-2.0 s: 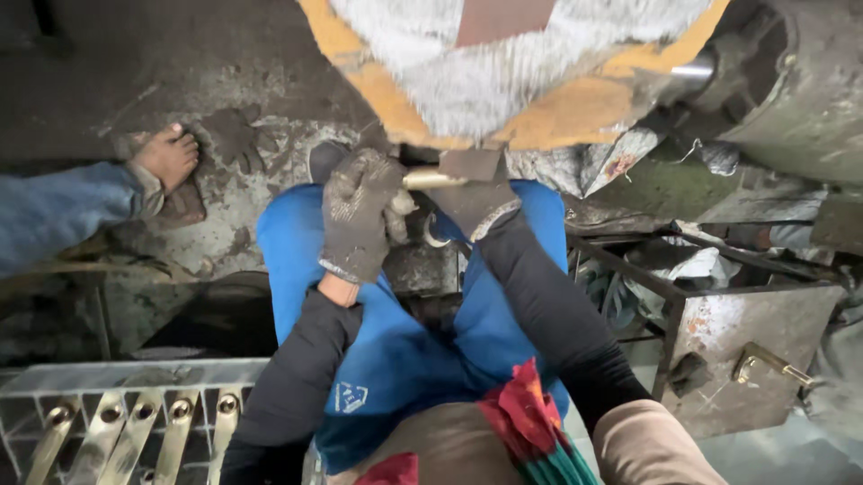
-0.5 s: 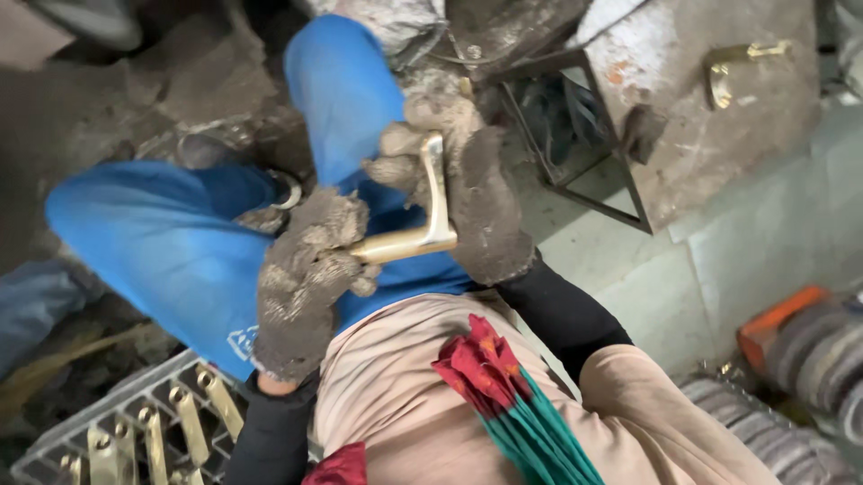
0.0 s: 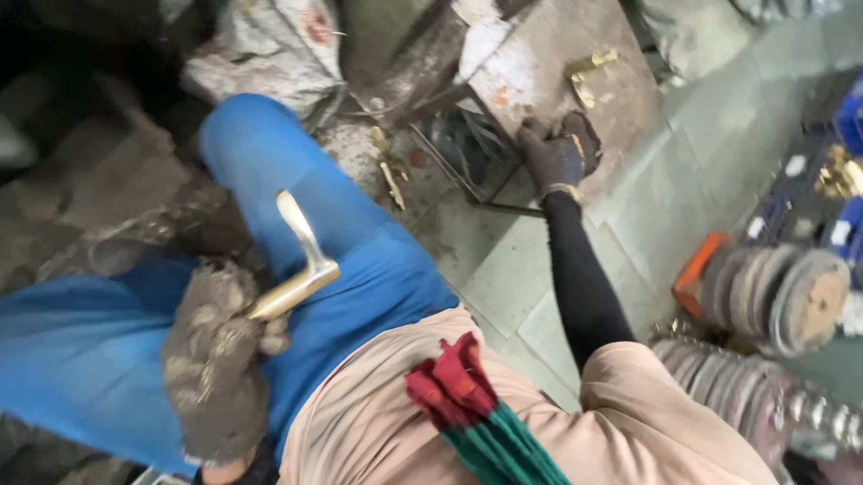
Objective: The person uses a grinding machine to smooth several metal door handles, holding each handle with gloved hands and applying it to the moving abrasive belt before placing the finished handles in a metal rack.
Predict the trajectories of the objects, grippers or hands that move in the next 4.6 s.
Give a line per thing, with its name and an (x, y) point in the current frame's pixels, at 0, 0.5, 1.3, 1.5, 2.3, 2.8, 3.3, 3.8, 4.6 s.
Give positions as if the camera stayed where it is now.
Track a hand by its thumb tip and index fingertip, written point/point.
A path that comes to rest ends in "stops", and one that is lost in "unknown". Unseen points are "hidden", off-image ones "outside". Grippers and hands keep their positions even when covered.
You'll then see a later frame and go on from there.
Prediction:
brass lever door handle: (314, 269) (232, 306) (216, 316) (228, 309) (314, 271) (506, 201) (607, 184) (601, 184) (592, 202)
brass lever door handle: (585, 69) (585, 69) (585, 69) (585, 69) (585, 69) (585, 69) (585, 69) (585, 69) (589, 91)
dark brown polishing compound block: (580, 133) (419, 170) (300, 256) (299, 254) (588, 135) (565, 159) stops
left hand: (268, 320)/(274, 307) (246, 330)/(223, 297) (251, 329)/(221, 308) (250, 328)/(220, 305) (254, 320)/(256, 305) (459, 256)/(454, 230) (350, 272)/(339, 232) (300, 277)/(272, 238) (275, 276)/(259, 243)
right hand: (525, 129)/(551, 133) (461, 170)/(417, 151) (310, 276)/(294, 235) (312, 286)/(295, 228) (540, 131)/(554, 129) (472, 226)/(471, 201) (587, 193)/(600, 188) (584, 197)/(594, 198) (597, 67)/(610, 76)

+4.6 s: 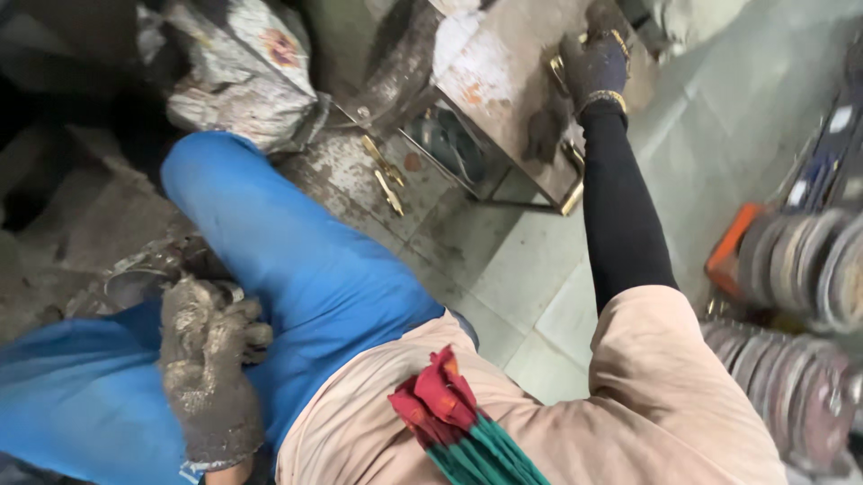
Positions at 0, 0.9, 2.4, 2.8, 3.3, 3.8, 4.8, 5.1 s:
brass lever door handle: (558, 66) (95, 431) (102, 226) (106, 264) (62, 269) (82, 264) (55, 268) (55, 256)
left hand: (231, 322)/(213, 289) (154, 323)/(146, 289) (148, 221)/(145, 203) (113, 226)/(126, 231) (152, 216)/(157, 221) (136, 229)/(128, 210) (130, 229)/(139, 223) (150, 222)/(157, 221)
right hand: (568, 36)/(585, 44) (229, 380)/(193, 333) (133, 232)/(130, 234) (178, 253)/(163, 251) (158, 269)/(138, 274) (123, 294)/(117, 269) (175, 266)/(156, 271) (184, 277)/(163, 274)

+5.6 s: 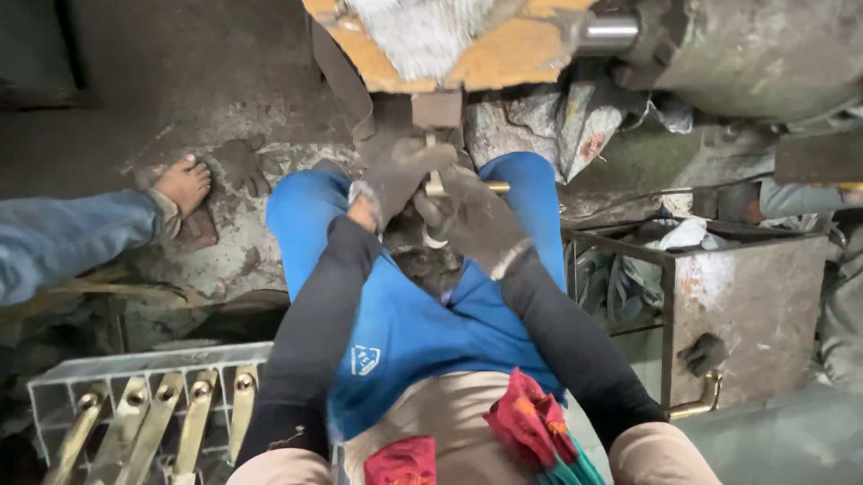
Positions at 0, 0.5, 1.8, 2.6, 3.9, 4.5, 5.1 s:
brass lever door handle: (452, 185) (458, 238) (414, 189) (405, 192) (455, 290) (421, 201) (417, 182)
left hand: (434, 171)/(450, 161) (530, 332)/(527, 290) (393, 211)/(395, 199) (388, 193)/(382, 177) (409, 345)/(420, 336) (408, 224)/(399, 212) (399, 193)/(399, 186)
right hand: (438, 203)/(442, 188) (496, 271)/(481, 256) (407, 160)/(404, 155) (409, 178)/(405, 176) (458, 273)/(460, 259) (412, 161)/(411, 155) (421, 169)/(412, 162)

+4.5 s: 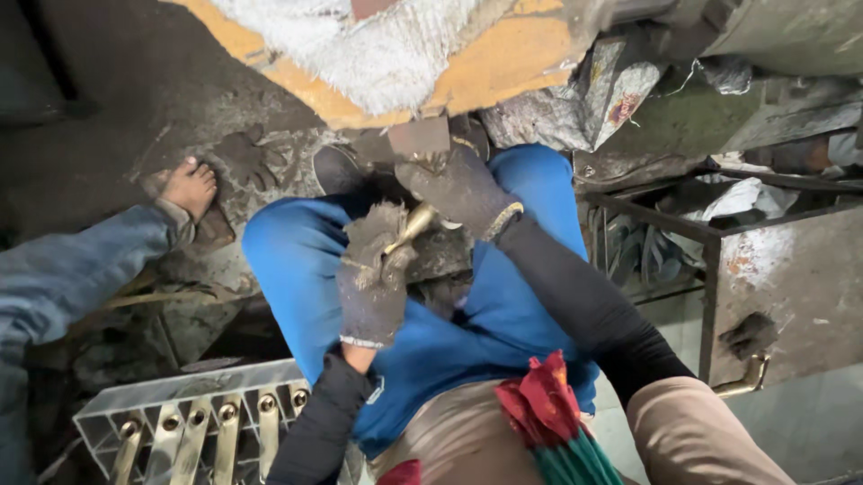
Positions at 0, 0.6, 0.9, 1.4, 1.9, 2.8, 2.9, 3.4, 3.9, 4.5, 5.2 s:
brass lever door handle: (419, 218) (415, 189) (457, 317) (482, 365) (434, 214) (472, 300) (481, 329) (438, 272) (479, 208) (500, 265) (617, 320)
dark brown polishing compound block: (748, 335) (748, 335) (748, 335) (748, 335) (748, 335) (748, 335) (748, 335) (794, 346) (594, 246) (726, 228) (780, 353)
left hand: (405, 249)/(395, 235) (393, 214)/(392, 203) (430, 350)/(423, 333) (447, 402)/(441, 382) (425, 247)/(416, 234) (448, 328)/(438, 310) (447, 354)/(439, 336) (403, 322)/(395, 301) (438, 233)/(439, 237) (447, 298)/(457, 294) (555, 428)/(535, 382)
right hand: (405, 173)/(405, 162) (420, 166)/(410, 157) (461, 291)/(465, 278) (492, 381)/(505, 358) (415, 175)/(418, 167) (475, 272)/(479, 224) (494, 309)/(503, 252) (743, 297)/(745, 305) (582, 260)/(566, 228) (668, 223)/(677, 218) (614, 336)/(588, 324)

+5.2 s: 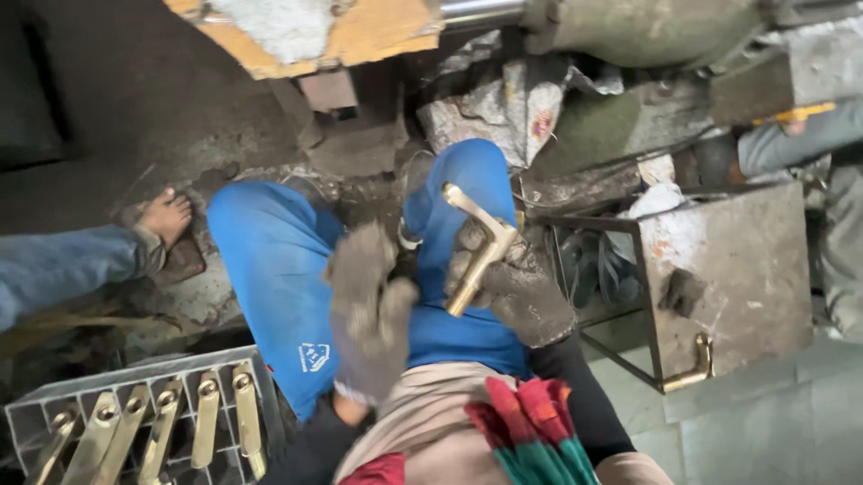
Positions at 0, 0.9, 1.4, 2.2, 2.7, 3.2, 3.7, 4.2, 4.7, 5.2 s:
brass lever door handle: (496, 238) (413, 164) (401, 175) (351, 164) (425, 319) (399, 273) (313, 175) (340, 164) (360, 163) (374, 149)
left hand: (415, 288)/(398, 249) (382, 147)/(398, 155) (379, 177)/(389, 171) (323, 144)/(334, 144) (396, 251)/(422, 227) (333, 241)/(334, 212) (275, 124)/(286, 130) (307, 124)/(309, 121) (341, 137)/(347, 140) (352, 128)/(360, 131)
right hand: (493, 251)/(475, 249) (402, 160)/(385, 157) (372, 177)/(362, 160) (341, 171)/(324, 168) (425, 335)/(407, 307) (427, 267)/(424, 218) (349, 150)/(335, 159) (368, 169)/(356, 171) (381, 165)/(367, 152) (381, 158)/(378, 155)

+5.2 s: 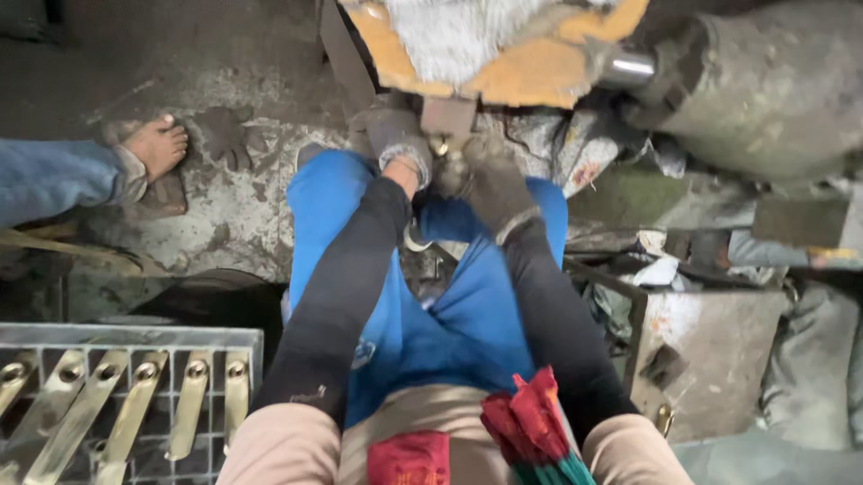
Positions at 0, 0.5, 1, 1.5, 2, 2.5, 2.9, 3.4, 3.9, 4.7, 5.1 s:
brass lever door handle: (440, 145) (497, 330) (454, 176) (442, 174) (423, 157) (496, 302) (567, 419) (556, 383) (476, 209) (428, 135) (462, 166)
left hand: (416, 114)/(421, 118) (418, 307)/(437, 297) (403, 187)/(416, 169) (408, 159)/(403, 153) (399, 140)/(402, 142) (424, 293)/(436, 273) (531, 396)/(534, 345) (493, 345)/(506, 306) (428, 213)/(437, 202) (398, 125)/(393, 127) (414, 154)/(425, 144)
right hand: (454, 162)/(450, 157) (530, 254)/(515, 228) (419, 165)/(419, 134) (422, 177)/(417, 174) (426, 150)/(427, 139) (575, 239)/(513, 222) (634, 379)/(602, 316) (622, 340)/(593, 304) (480, 151)/(463, 141) (419, 116)/(418, 91) (458, 119)/(442, 120)

